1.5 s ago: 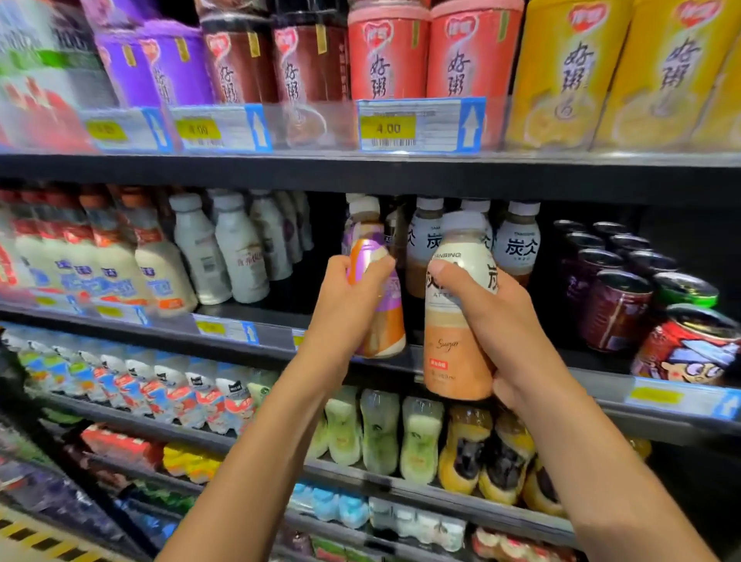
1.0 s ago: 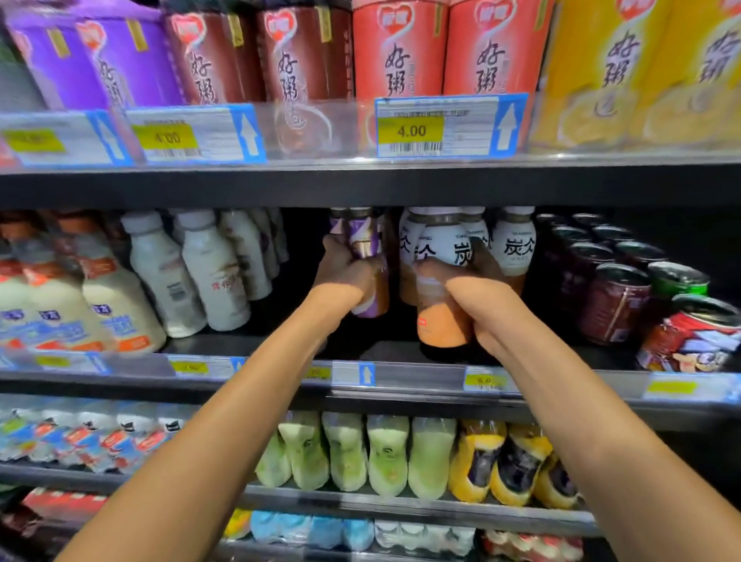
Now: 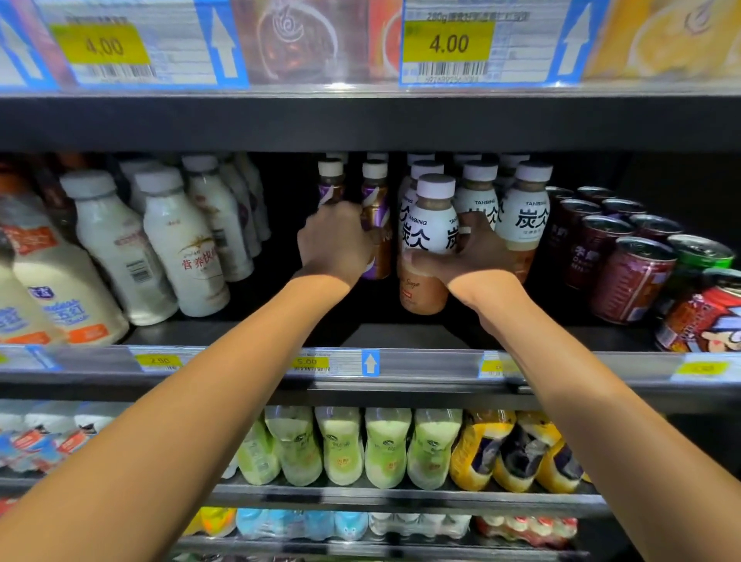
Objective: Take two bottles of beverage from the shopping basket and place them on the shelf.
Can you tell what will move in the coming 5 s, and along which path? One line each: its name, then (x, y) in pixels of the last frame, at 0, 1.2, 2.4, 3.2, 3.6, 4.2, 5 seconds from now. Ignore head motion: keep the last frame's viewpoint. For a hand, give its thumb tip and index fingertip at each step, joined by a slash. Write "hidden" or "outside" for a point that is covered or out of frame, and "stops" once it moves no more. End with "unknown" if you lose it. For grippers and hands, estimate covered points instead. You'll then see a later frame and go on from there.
left hand: (375, 226)/(362, 215) outside/(711, 407) outside outside outside outside outside
right hand: (405, 251)/(447, 224) outside outside outside outside outside outside

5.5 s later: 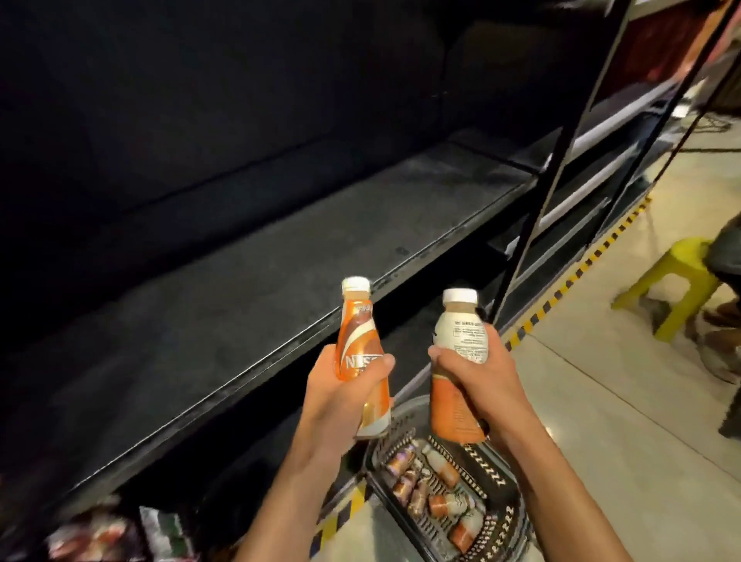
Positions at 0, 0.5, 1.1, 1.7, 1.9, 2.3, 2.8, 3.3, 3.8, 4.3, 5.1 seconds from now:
brown Nescafe bottle: (362, 357) outside hidden hidden hidden hidden hidden hidden hidden hidden hidden
white and orange Tanbing bottle: (460, 366) outside hidden hidden hidden hidden hidden hidden hidden hidden hidden
left hand: (394, 357)/(374, 356) outside unknown
right hand: (428, 350)/(450, 329) outside unknown

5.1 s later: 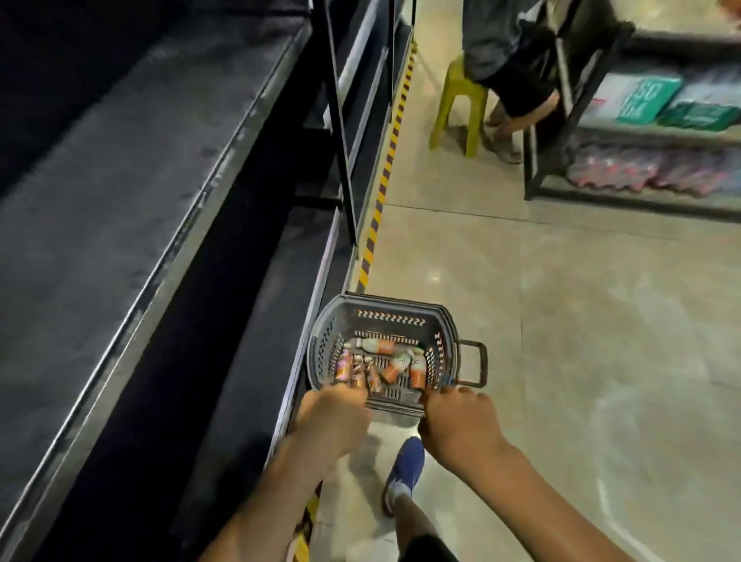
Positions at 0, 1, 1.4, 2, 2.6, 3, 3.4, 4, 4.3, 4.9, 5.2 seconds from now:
brown Nescafe bottle: (359, 372) (359, 372) (361, 371) (373, 337) (340, 240) (235, 241) hidden hidden hidden hidden hidden
white and orange Tanbing bottle: (396, 367) (396, 367) (401, 364) (402, 338) (391, 249) (313, 200) outside hidden hidden hidden hidden
left hand: (362, 405)/(358, 412) (365, 369)/(363, 365) (371, 377)/(356, 370) (382, 341)/(374, 330) (364, 244)/(347, 227) (274, 237)/(231, 210) unknown
right hand: (425, 419)/(426, 398) (395, 378)/(401, 370) (391, 360)/(411, 367) (390, 333)/(405, 336) (370, 242)/(389, 237) (281, 205)/(298, 190) outside unknown

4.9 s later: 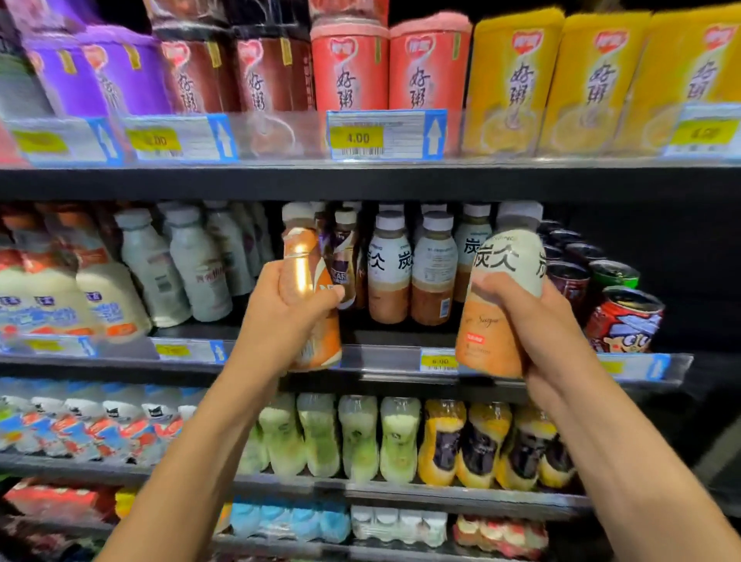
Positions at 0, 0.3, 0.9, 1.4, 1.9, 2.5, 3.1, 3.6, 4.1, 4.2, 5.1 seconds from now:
brown Nescafe bottle: (309, 290) (306, 260) (313, 261) (312, 259) (315, 251) stops
white and orange Tanbing bottle: (501, 292) (487, 273) (481, 275) (476, 270) stops
left hand: (341, 286)/(318, 273) (310, 244)/(315, 253) (333, 273)/(304, 248) (334, 269)/(305, 246) (323, 270)/(291, 255) outside/(697, 553) outside outside outside outside outside
right hand: (473, 277)/(482, 267) (467, 268)/(472, 268) (450, 281)/(470, 265) (442, 284)/(462, 256) (452, 291)/(468, 267) outside outside outside outside outside outside

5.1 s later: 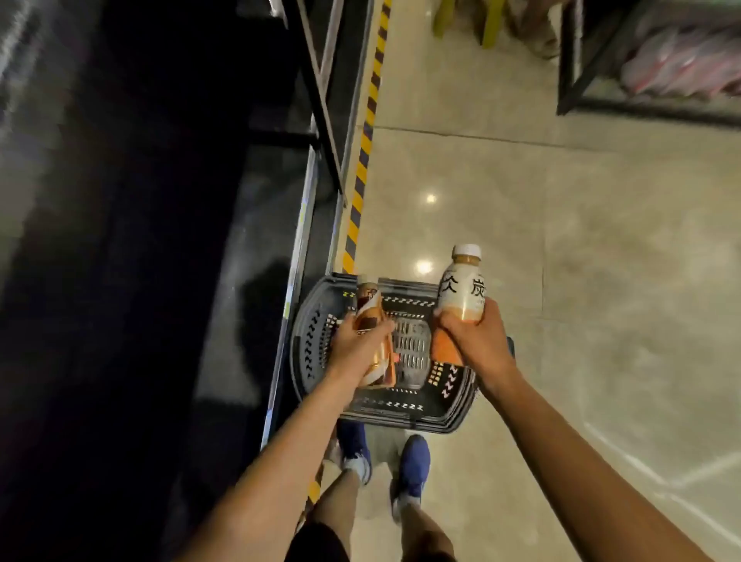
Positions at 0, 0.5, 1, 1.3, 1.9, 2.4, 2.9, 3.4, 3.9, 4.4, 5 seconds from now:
brown Nescafe bottle: (373, 333) outside hidden hidden hidden hidden hidden hidden hidden hidden hidden
white and orange Tanbing bottle: (459, 306) (600, 482) hidden hidden hidden hidden hidden hidden hidden hidden hidden
left hand: (399, 323)/(385, 321) (284, 511)/(259, 443) unknown
right hand: (435, 313)/(455, 299) outside/(501, 354) unknown

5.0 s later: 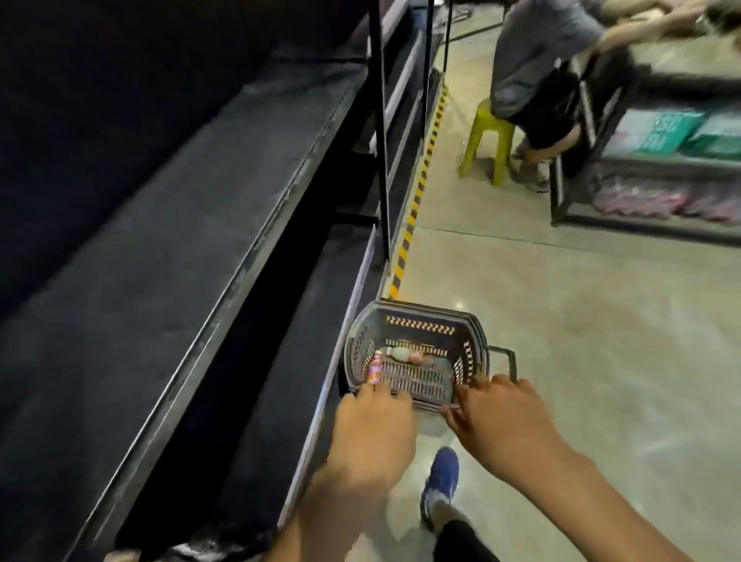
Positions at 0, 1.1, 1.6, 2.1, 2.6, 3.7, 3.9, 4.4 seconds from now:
purple-label Nescafe bottle: (375, 369) (378, 354) (380, 366) (398, 314) (380, 200) hidden hidden hidden
white and orange Tanbing bottle: (405, 355) (403, 346) (403, 357) (434, 308) (433, 204) hidden hidden hidden
left hand: (406, 414)/(397, 406) (388, 365)/(379, 357) (389, 374)/(375, 366) (407, 312)/(399, 312) (404, 188)/(387, 193) unknown
right hand: (439, 404)/(449, 391) (407, 362)/(406, 344) (398, 365)/(408, 357) (423, 311)/(428, 311) (416, 203)/(423, 199) unknown

